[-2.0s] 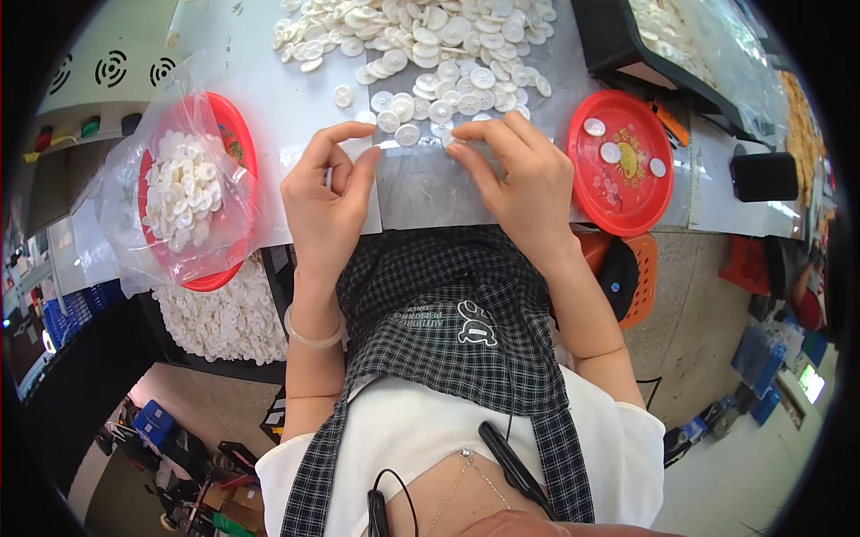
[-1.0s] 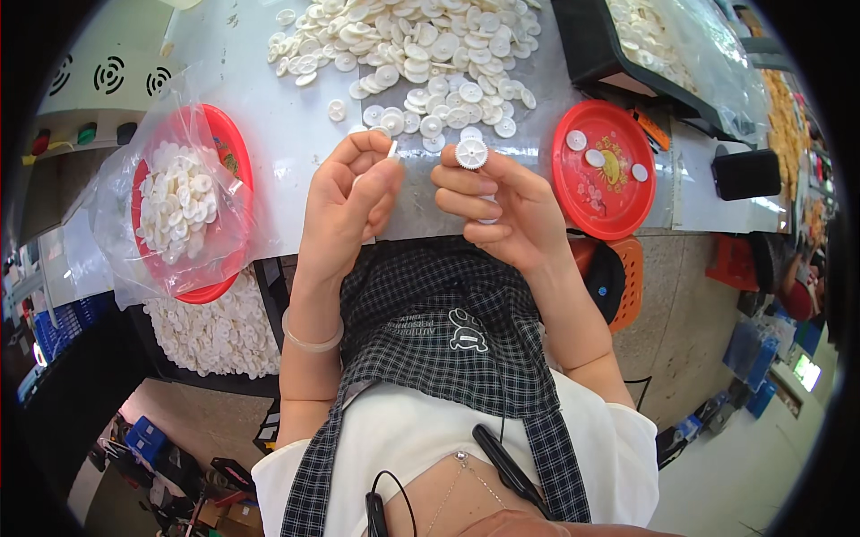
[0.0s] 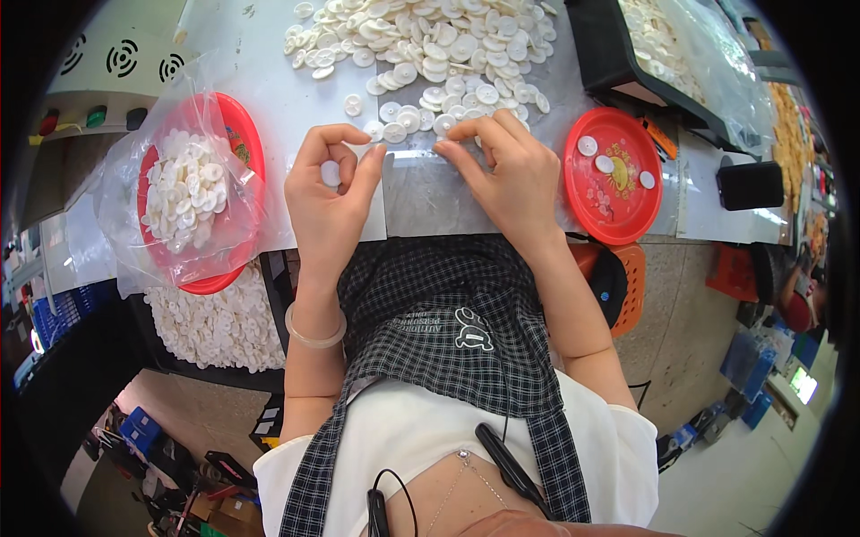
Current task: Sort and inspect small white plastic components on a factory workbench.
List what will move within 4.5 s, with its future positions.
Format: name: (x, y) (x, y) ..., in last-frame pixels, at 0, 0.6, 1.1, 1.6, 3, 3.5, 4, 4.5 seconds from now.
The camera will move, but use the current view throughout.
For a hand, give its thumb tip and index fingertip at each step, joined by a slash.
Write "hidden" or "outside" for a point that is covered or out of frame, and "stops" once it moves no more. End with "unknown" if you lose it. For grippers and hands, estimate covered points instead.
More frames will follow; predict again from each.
white plastic gear: (331, 173) (367, 170) hidden hidden hidden hidden hidden hidden
white plastic gear: (375, 132) (401, 140) (417, 163) (430, 176) hidden hidden hidden hidden
white plastic gear: (443, 140) (475, 150) (485, 145) (526, 176) hidden hidden hidden hidden
white plastic gear: (445, 125) (445, 125) (445, 125) (445, 125) (414, 152) (412, 162) hidden hidden
white plastic gear: (485, 137) (485, 137) (485, 137) (485, 137) (491, 146) (510, 168) hidden hidden
left hand: (382, 155)/(364, 141) (408, 155)/(395, 138) (427, 180)/(414, 148) (445, 195)/(422, 161) (394, 152)/(431, 155) (392, 162)/(434, 158) (356, 122)/(368, 144) (410, 138)/(403, 115)
right hand: (445, 146)/(459, 137) (490, 144)/(467, 155) (496, 137)/(464, 154) (541, 145)/(514, 161) (504, 139)/(473, 153) (529, 132)/(499, 158) (433, 124)/(442, 112) (430, 139)/(442, 117)

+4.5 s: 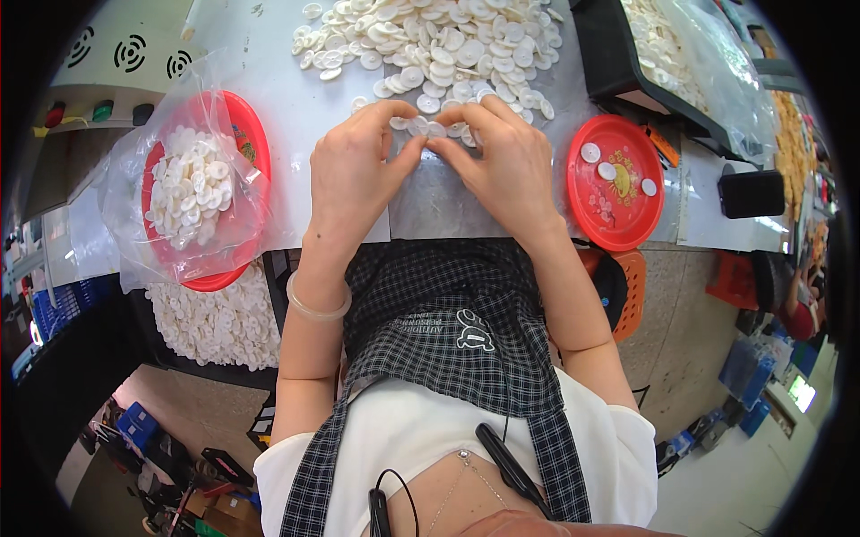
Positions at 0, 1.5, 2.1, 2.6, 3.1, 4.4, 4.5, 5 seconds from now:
white plastic gear: (418, 128) (455, 100) (577, 147) hidden hidden hidden hidden hidden
white plastic gear: (435, 130) (506, 179) (598, 205) hidden hidden hidden hidden hidden
white plastic gear: hidden hidden (542, 263) (490, 255) (525, 281) hidden hidden hidden
left hand: (416, 141)/(409, 118) (453, 121)/(446, 93) (562, 160)/(572, 127) (513, 175)/(520, 168) (455, 210)/(457, 187) (382, 169)/(403, 158) (377, 170)/(401, 157) (292, 154)/(327, 172)
right hand: (435, 142)/(448, 121) (478, 201)/(481, 153) (564, 217)/(562, 195) (498, 259)/(496, 250) (516, 320)/(506, 272) (466, 222)/(456, 168) (462, 221)/(453, 169) (467, 130)/(429, 129)

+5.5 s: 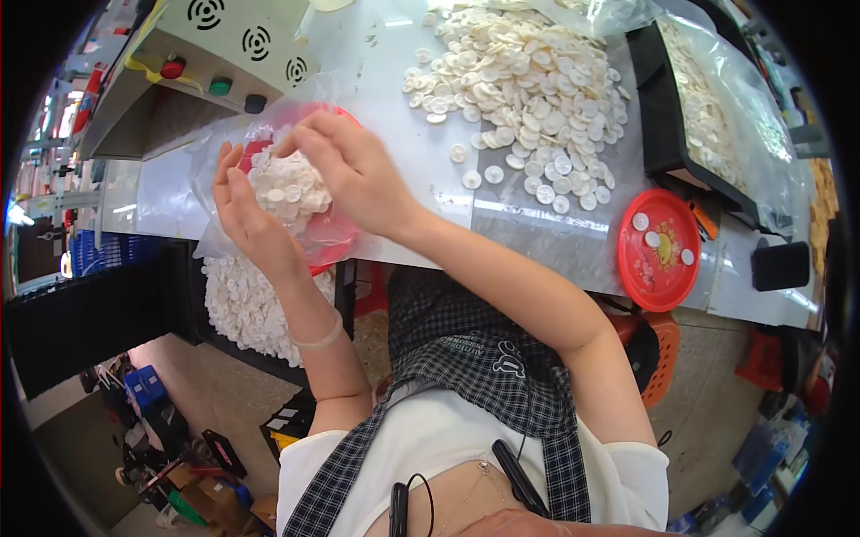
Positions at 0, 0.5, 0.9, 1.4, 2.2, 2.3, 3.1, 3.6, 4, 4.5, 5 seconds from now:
white plastic gear: hidden hidden hidden (566, 207) (589, 224) (589, 227) hidden hidden hidden hidden hidden
white plastic gear: hidden hidden hidden (553, 203) (557, 209) (553, 210) (520, 226) (435, 179) hidden hidden hidden
white plastic gear: hidden hidden hidden hidden hidden hidden (540, 198) (527, 207) (526, 208) (544, 216) (543, 230)
white plastic gear: hidden hidden hidden hidden hidden hidden hidden (468, 208) (466, 210) (460, 201) (500, 235)
left hand: (235, 166)/(246, 142) (475, 199)/(412, 135) (500, 236)/(454, 150) (506, 236)/(480, 167) (551, 220)/(552, 205) (550, 221)/(552, 210) (526, 246)/(504, 179) (456, 198)/(438, 157) (464, 223)/(458, 197) (460, 217)/(451, 195) (498, 253)/(495, 217)
right hand: (309, 124)/(292, 139) (414, 112)/(423, 96) (526, 182)/(517, 159) (573, 216)/(576, 204) (601, 222)/(566, 219) (602, 224)/(567, 222) (552, 206)/(557, 200) (538, 213)/(541, 205) (536, 214)/(540, 207) (553, 216)/(528, 216) (556, 227)/(525, 234)

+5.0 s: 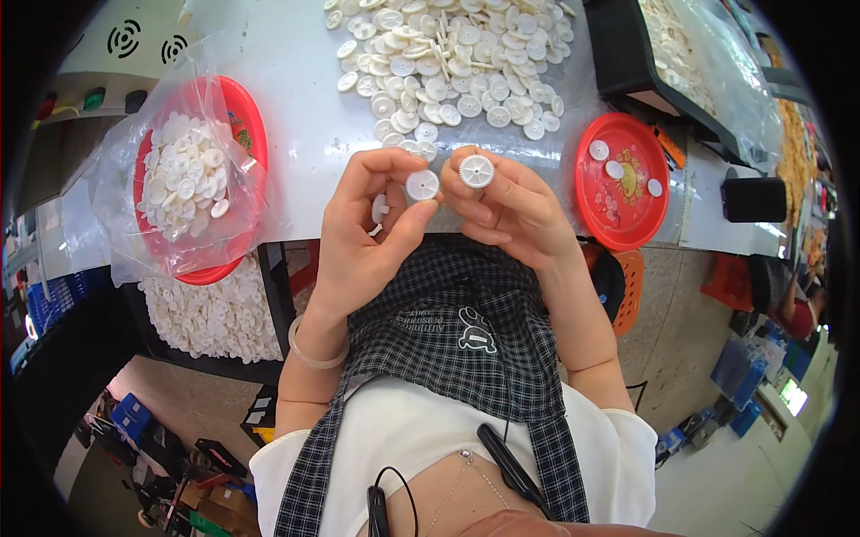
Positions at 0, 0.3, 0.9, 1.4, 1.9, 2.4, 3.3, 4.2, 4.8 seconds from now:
white plastic gear: (422, 185) (421, 185) (312, 168) hidden hidden hidden hidden hidden hidden
white plastic gear: (426, 150) (426, 150) (426, 150) (443, 150) (458, 157) (529, 148) hidden hidden hidden
white plastic gear: (410, 148) (410, 148) (410, 148) (417, 153) (424, 150) (425, 153) (474, 143) (603, 169) (603, 169)
white plastic gear: hidden hidden hidden hidden hidden hidden (450, 155) (523, 136) (505, 170)
left hand: (424, 207)/(413, 164) (426, 208)/(414, 164) (341, 172)/(327, 139) (412, 172)/(406, 142) (421, 171)/(412, 146) (428, 170)/(421, 143) (483, 173)/(476, 133) (385, 181)/(379, 158) (394, 176)/(387, 161)
right hand: (492, 166)/(454, 178) (516, 161)/(475, 170) (439, 172)/(442, 139) (444, 167)/(449, 137) (455, 178)/(471, 145) (515, 140)/(497, 111) (465, 158)/(468, 148) (532, 134)/(515, 135) (497, 134)/(473, 131)

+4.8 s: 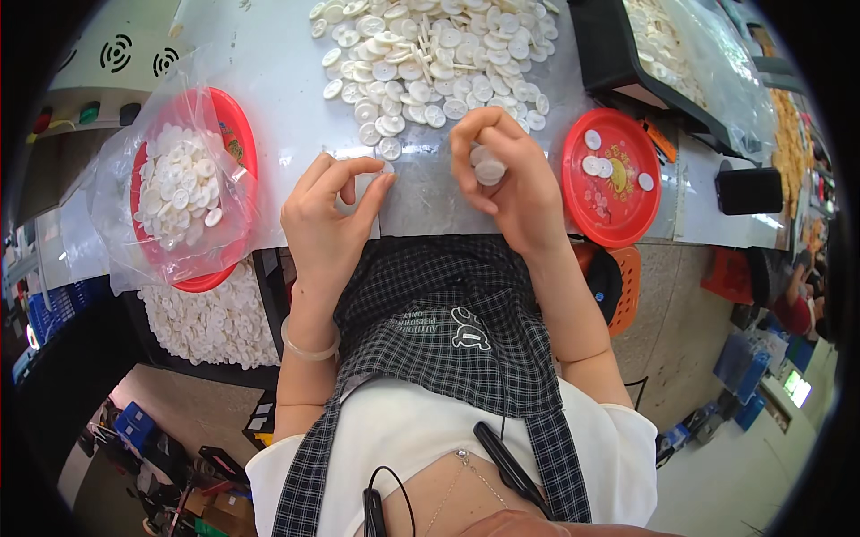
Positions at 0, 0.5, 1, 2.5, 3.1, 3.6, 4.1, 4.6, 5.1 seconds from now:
white plastic gear: (386, 168) (342, 182) (359, 174) hidden hidden hidden hidden hidden hidden
white plastic gear: (388, 148) (388, 148) (388, 148) (391, 169) (413, 186) (380, 177) hidden hidden hidden
white plastic gear: hidden (382, 136) (451, 140) hidden hidden hidden hidden hidden hidden
white plastic gear: hidden hidden hidden (402, 130) (481, 146) (479, 159) (497, 159) hidden hidden
white plastic gear: hidden hidden hidden hidden (419, 134) (419, 134) (419, 134) (415, 140) (394, 149)
white plastic gear: hidden hidden hidden hidden (438, 123) (438, 123) (438, 123) (435, 123) (444, 139)
left hand: (382, 181)/(374, 165) (325, 179)/(354, 177) (342, 173)/(369, 169) (398, 184)/(375, 165) (417, 205)/(410, 175) (387, 192)/(391, 154) (399, 150)/(388, 135) (422, 159)/(399, 135) (406, 168)/(386, 142)
right hand: (479, 135)/(457, 133) (407, 162)/(394, 143) (450, 158)/(452, 140) (413, 135)/(415, 120) (493, 132)/(465, 143) (489, 150)/(458, 159) (504, 142)/(475, 154) (448, 143)/(439, 108) (447, 159)/(454, 123)

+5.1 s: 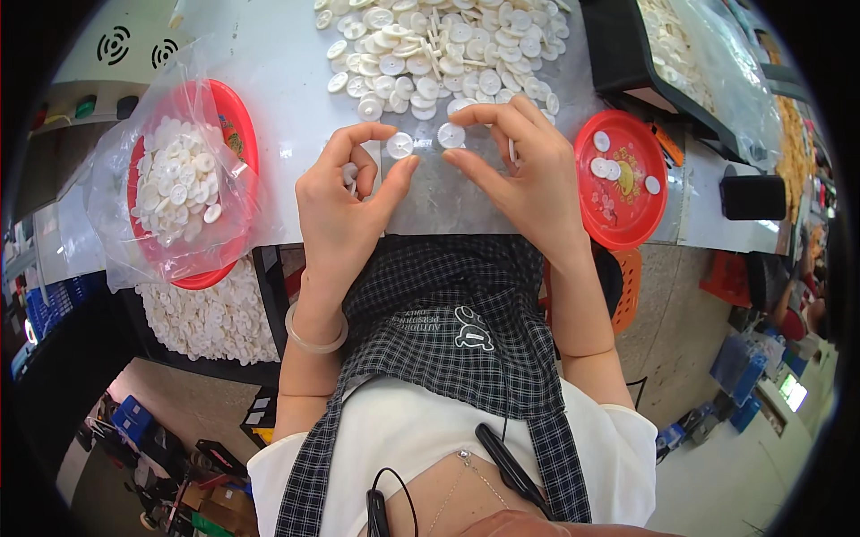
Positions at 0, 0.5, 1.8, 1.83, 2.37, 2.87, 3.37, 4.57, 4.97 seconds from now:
white plastic gear: (399, 145) (473, 157) (417, 163) (417, 163) (403, 161) (398, 158) (364, 169) hidden hidden
white plastic gear: (451, 136) (537, 141) (588, 174) stops
white plastic gear: hidden hidden (437, 127) (436, 127) (452, 111) (463, 151) (466, 157) hidden hidden
white plastic gear: hidden hidden (434, 145) (434, 145) (434, 145) (434, 145) (434, 145) (422, 152) (407, 168)
left hand: (411, 165)/(391, 138) (473, 176)/(461, 143) (418, 180)/(404, 149) (416, 181)/(403, 153) (388, 161)/(408, 162) (377, 158)/(415, 159) (346, 157)/(372, 171) (434, 166)/(406, 147) (427, 179)/(404, 149)
right hand: (454, 156)/(462, 120) (537, 167)/(559, 134) (474, 130)/(467, 118) (467, 133)/(462, 121) (460, 124)/(467, 113) (476, 143)/(449, 166) (478, 150)/(440, 167) (462, 125)/(465, 116) (448, 131)/(453, 120)

